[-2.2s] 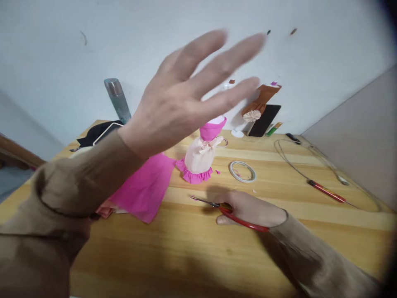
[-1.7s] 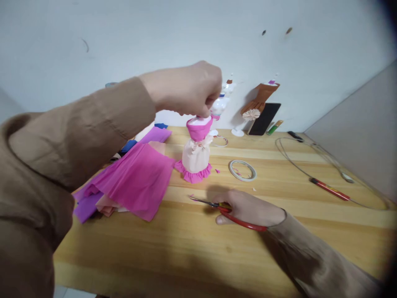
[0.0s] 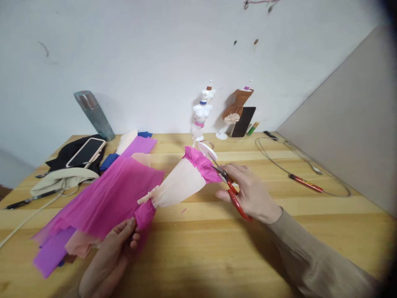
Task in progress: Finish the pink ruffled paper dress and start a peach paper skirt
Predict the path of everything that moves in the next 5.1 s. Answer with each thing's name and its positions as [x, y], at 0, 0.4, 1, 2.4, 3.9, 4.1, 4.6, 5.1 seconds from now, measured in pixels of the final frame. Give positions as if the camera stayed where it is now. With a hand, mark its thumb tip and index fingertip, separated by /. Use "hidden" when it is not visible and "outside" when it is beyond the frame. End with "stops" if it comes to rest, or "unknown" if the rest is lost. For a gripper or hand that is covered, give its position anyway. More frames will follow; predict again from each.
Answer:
red-handled scissors: [231, 187] [231, 187] [237, 184] [239, 186] [243, 190] stops
left hand: [142, 220]/[139, 224] [147, 221]/[140, 225] [151, 216]/[146, 219] [151, 214]/[147, 218] [147, 212]/[144, 218] stops
right hand: [213, 189]/[215, 176] [213, 189]/[216, 176] [219, 184]/[223, 175] [220, 185]/[226, 179] [222, 188]/[228, 180] [222, 190]/[228, 180] [221, 190]/[229, 181] [222, 190]/[232, 183]

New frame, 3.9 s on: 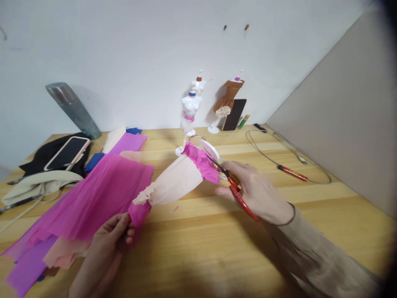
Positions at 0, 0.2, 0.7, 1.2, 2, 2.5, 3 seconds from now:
left hand: [134, 216]/[132, 222] [134, 216]/[133, 222] [137, 214]/[135, 221] [136, 214]/[133, 221] [130, 214]/[128, 219] [127, 213]/[124, 217] [128, 214]/[124, 217]

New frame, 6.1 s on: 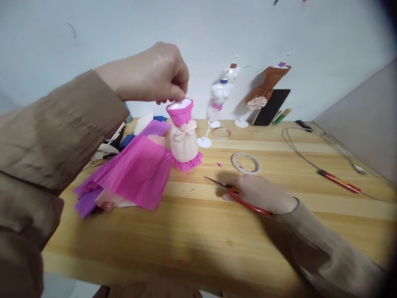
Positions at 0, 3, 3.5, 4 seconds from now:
mini mannequin in pink and peach ruffled paper dress: [184, 139] [190, 139] stops
left hand: [179, 95]/[178, 99] [194, 97]/[225, 73] [197, 95]/[206, 91] [185, 73]/[207, 87]

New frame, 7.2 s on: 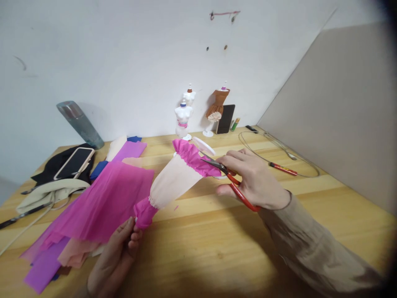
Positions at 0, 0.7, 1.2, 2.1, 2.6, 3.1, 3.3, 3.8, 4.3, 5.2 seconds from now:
left hand: [135, 224]/[132, 217] [134, 229]/[131, 222] [134, 229]/[133, 223] [139, 228]/[137, 226] [140, 230]/[138, 227] [139, 229]/[136, 225] stops
right hand: [215, 194]/[216, 170] [212, 187]/[219, 170] [211, 186]/[213, 163] [208, 184]/[213, 166] [209, 183]/[215, 164] [209, 186]/[215, 168] [209, 187]/[217, 170] [212, 181]/[227, 181] [213, 189]/[219, 177] [213, 188]/[225, 182]

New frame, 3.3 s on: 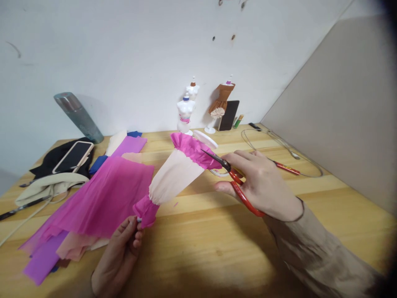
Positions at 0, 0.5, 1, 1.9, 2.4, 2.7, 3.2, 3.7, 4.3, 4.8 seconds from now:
mini mannequin in pink and peach ruffled paper dress: [172, 178] [169, 176] [168, 177] [169, 177] [169, 178] [168, 178] [168, 177] [168, 177] [158, 170] [159, 170]
red-handled scissors: [234, 178] [235, 178] [239, 182] [239, 182] [238, 182] [240, 184] [240, 184] [239, 182] [237, 201] [223, 205]
left hand: [138, 224]/[135, 222] [136, 223]/[134, 220] [136, 221]/[133, 221] [135, 223]/[133, 220] [135, 224]/[133, 221] [135, 222]/[132, 221] [135, 223]/[132, 221] [135, 222]/[131, 222] [125, 218]/[122, 219] [125, 219]/[123, 221]
right hand: [211, 185]/[219, 168] [214, 179]/[229, 179] [215, 188]/[221, 175] [215, 187]/[227, 180] [216, 189]/[226, 178] [215, 189]/[222, 179] [216, 187]/[226, 183] [214, 186]/[227, 181] [219, 217]/[223, 198] [207, 221]/[217, 203]

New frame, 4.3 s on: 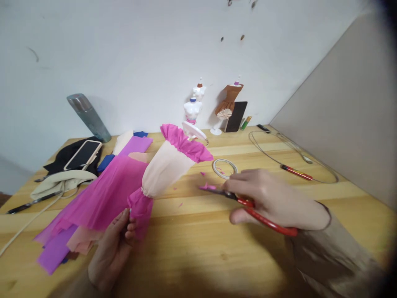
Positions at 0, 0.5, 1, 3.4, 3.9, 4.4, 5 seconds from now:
mini mannequin in pink and peach ruffled paper dress: [164, 170] [165, 170] [168, 172] [166, 172] [164, 170] [168, 172] [173, 174]
red-handled scissors: [245, 204] [230, 208] [243, 180] [239, 180] [242, 187] [243, 180] [241, 180]
left hand: [131, 216]/[129, 216] [131, 217]/[129, 218] [137, 218]/[136, 221] [140, 221]/[137, 223] [140, 220]/[136, 222] [143, 219]/[139, 223] [142, 218]/[141, 223]
right hand: [226, 219]/[230, 200] [213, 223]/[223, 205] [222, 188]/[222, 172] [213, 188]/[217, 164] [228, 193]/[224, 174] [218, 187]/[222, 166] [215, 184]/[224, 171]

